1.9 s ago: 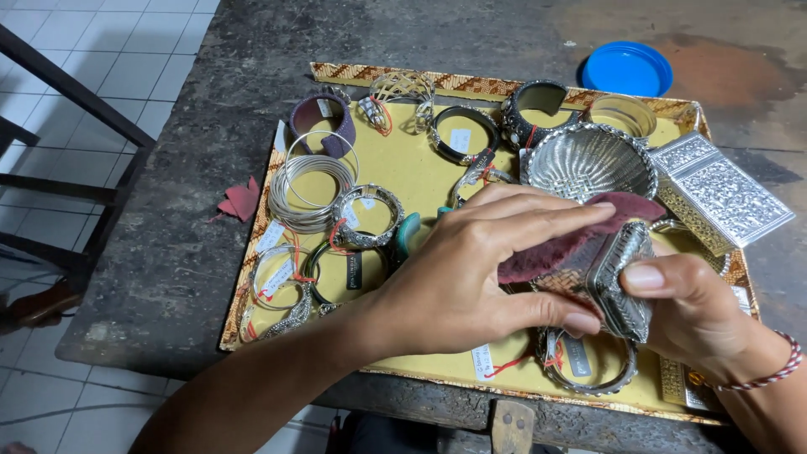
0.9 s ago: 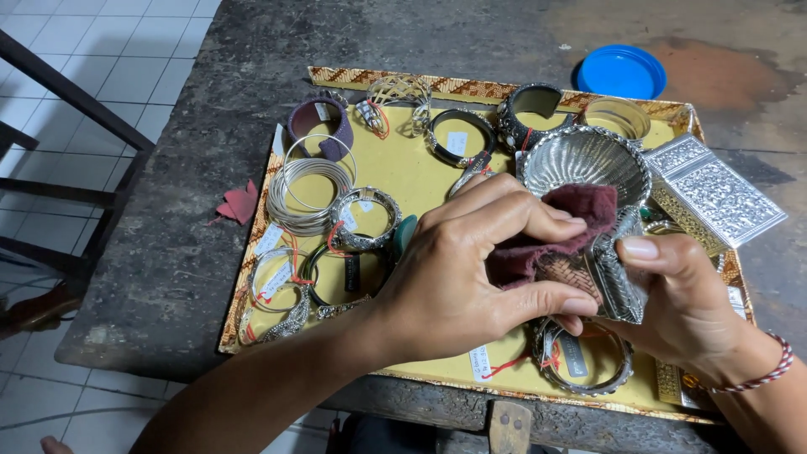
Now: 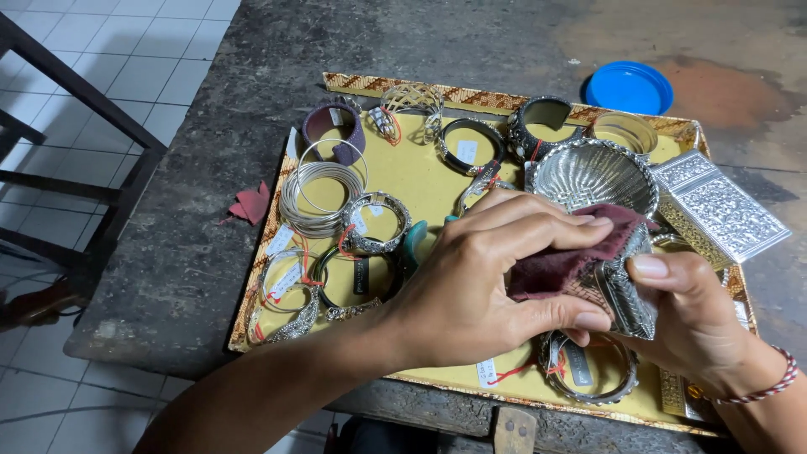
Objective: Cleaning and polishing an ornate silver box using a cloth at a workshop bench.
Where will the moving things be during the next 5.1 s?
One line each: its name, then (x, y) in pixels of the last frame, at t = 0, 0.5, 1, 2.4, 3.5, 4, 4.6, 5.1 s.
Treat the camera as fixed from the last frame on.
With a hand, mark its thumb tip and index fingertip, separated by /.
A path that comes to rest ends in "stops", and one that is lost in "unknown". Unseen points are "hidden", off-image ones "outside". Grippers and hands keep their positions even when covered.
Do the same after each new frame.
small woven-pattern silver box: (614, 288) (611, 281) (612, 280) (609, 253) (603, 258) (604, 260) (618, 245) (611, 248)
maroon polishing cloth: (574, 252) (569, 253) (567, 253) (575, 224) (542, 232) (543, 228) (588, 210) (578, 220)
left hand: (602, 329)/(604, 232) (600, 323)/(612, 218) (603, 316)/(619, 216) (592, 280)/(597, 208) (588, 266)/(551, 242) (580, 260)/(578, 225) (599, 273)/(601, 180) (593, 277)/(594, 199)
right hand: (629, 272)/(601, 302) (631, 259)/(587, 307) (635, 255)/(578, 296) (630, 244)/(595, 227) (629, 229)/(560, 229) (634, 240)/(562, 230) (644, 235)/(579, 236) (632, 229)/(591, 224)

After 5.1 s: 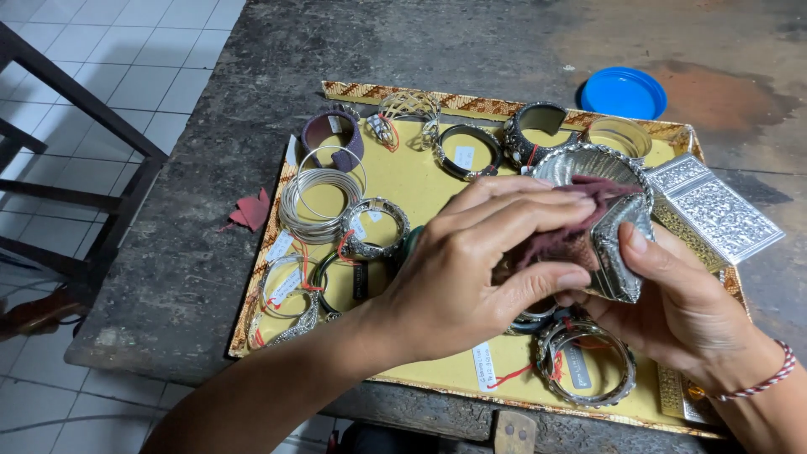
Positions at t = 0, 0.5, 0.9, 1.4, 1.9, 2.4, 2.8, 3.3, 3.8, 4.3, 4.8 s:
small woven-pattern silver box: (605, 252) (600, 269) (596, 270) (601, 263) (604, 273) (596, 268) (610, 276) (612, 266) (612, 275) (605, 257) (599, 267)
maroon polishing cloth: (570, 224) (564, 238) (557, 244) (548, 249) (555, 252) (535, 253) (565, 256) (546, 255) (556, 260) (540, 249) (538, 257)
left hand: (585, 281)/(584, 204) (592, 300)/(574, 239) (588, 318)/(600, 209) (599, 297)/(556, 250) (587, 316)/(605, 210) (595, 307)/(556, 260) (592, 323)/(599, 207) (608, 311)/(559, 256) (588, 309)/(616, 212) (585, 281)/(568, 239) (582, 303)/(595, 205)
right hand: (625, 233)/(585, 229) (619, 258)/(568, 277) (614, 263)/(569, 263) (613, 247)/(558, 231) (614, 263)/(560, 261) (611, 257)/(553, 234) (631, 245)/(569, 199) (642, 238)/(552, 206) (635, 261)/(551, 191) (621, 235)/(562, 187) (614, 254)/(550, 189)

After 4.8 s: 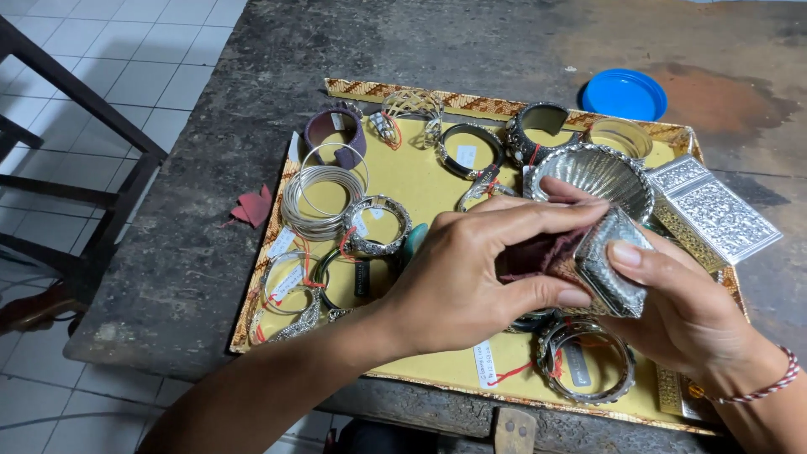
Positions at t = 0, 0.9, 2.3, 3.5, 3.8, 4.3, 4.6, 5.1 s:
small woven-pattern silver box: (600, 265) (592, 263) (598, 253) (598, 255) (595, 260) (595, 262) (594, 263) (590, 245)
maroon polishing cloth: (540, 255) (531, 246) (538, 233) (535, 242) (524, 249) (544, 241) (539, 241) (532, 241)
left hand: (583, 300)/(596, 203) (574, 291)/(587, 215) (577, 248)/(561, 242) (588, 278)/(578, 210) (583, 282)/(577, 228) (588, 290)/(595, 191) (584, 288)/(564, 222) (583, 290)/(588, 196)
right hand: (615, 252)/(551, 188) (611, 248)/(546, 193) (610, 235)/(556, 183) (620, 216)/(579, 225) (617, 223)/(552, 188) (614, 224)/(567, 231) (612, 219)/(553, 190) (618, 237)/(562, 183)

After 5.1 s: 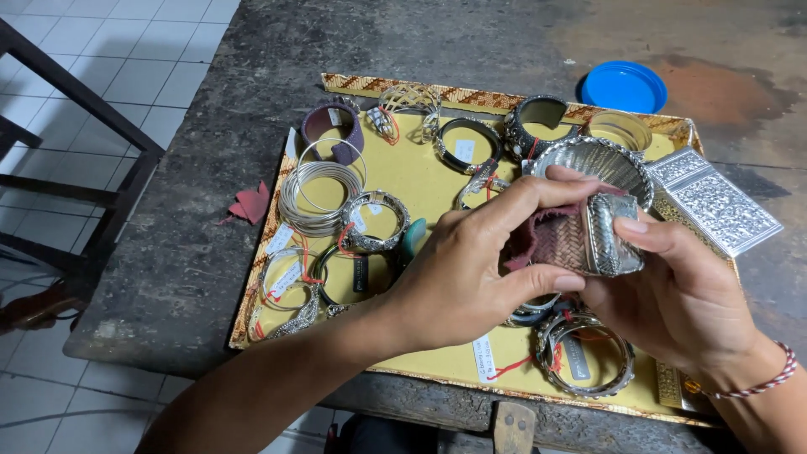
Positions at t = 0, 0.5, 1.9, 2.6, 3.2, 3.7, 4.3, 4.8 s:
small woven-pattern silver box: (589, 237) (596, 233) (585, 254) (586, 250) (599, 227) (594, 247) (592, 253) (595, 257)
maroon polishing cloth: (530, 233) (551, 208) (562, 205) (549, 210) (582, 187) (551, 226) (553, 228) (546, 235)
left hand: (581, 282)/(587, 187) (564, 239)/(572, 198) (563, 247)/(565, 219) (562, 236)/(551, 222) (571, 248)/(581, 187) (578, 272)/(595, 194) (591, 284)/(601, 200) (589, 281)/(569, 224)
right hand: (617, 228)/(560, 175) (614, 222)/(572, 189) (606, 222)/(553, 176) (613, 223)/(558, 214) (624, 209)/(565, 208) (612, 232)/(554, 191) (610, 232)/(550, 183) (612, 229)/(554, 178)

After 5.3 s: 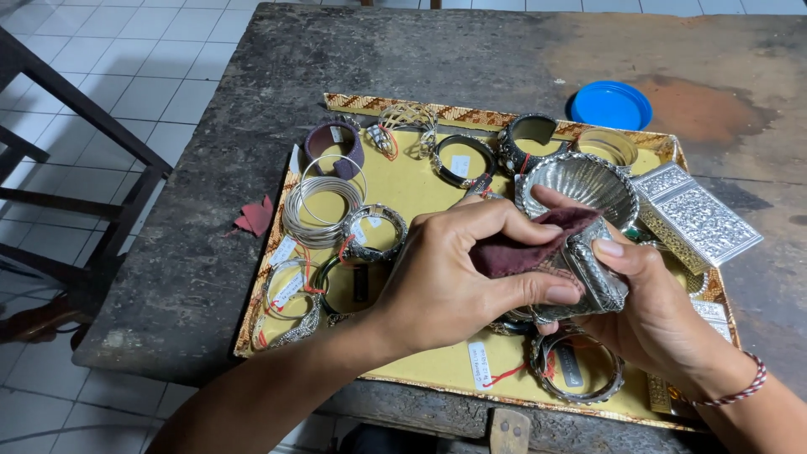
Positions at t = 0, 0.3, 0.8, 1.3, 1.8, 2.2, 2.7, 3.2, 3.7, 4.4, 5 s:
left hand: (572, 290)/(554, 245) (572, 292)/(571, 228) (579, 297)/(550, 253) (575, 306)/(574, 236) (576, 300)/(586, 218) (583, 304)/(550, 253) (581, 309)/(561, 252) (576, 312)/(578, 223) (575, 302)/(571, 225) (575, 299)/(565, 233) (577, 299)/(542, 254)

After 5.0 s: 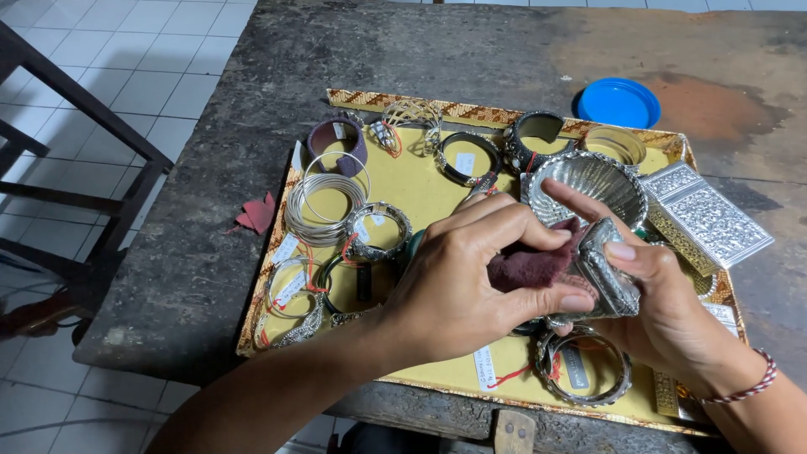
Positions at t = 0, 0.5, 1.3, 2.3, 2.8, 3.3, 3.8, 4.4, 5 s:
small woven-pattern silver box: (595, 272) (592, 273) (592, 270) (601, 247) (594, 241) (574, 227) (575, 232) (586, 260) (579, 255)
maroon polishing cloth: (533, 262) (538, 258) (541, 252) (557, 239) (578, 195) (548, 187) (552, 192) (581, 215) (566, 212)
left hand: (586, 300)/(551, 254) (580, 300)/(562, 244) (579, 292)/(582, 220) (574, 281)/(566, 190) (551, 218)/(582, 185) (559, 211)/(578, 151) (565, 216)/(557, 176) (601, 262)/(581, 221) (597, 262)/(561, 223)
right hand: (609, 251)/(547, 188) (602, 246)/(543, 187) (601, 242)/(545, 188) (602, 218)/(545, 205) (623, 213)/(574, 201) (594, 195)/(546, 201) (589, 201)/(548, 228) (623, 215)/(574, 280) (609, 217)/(560, 270)

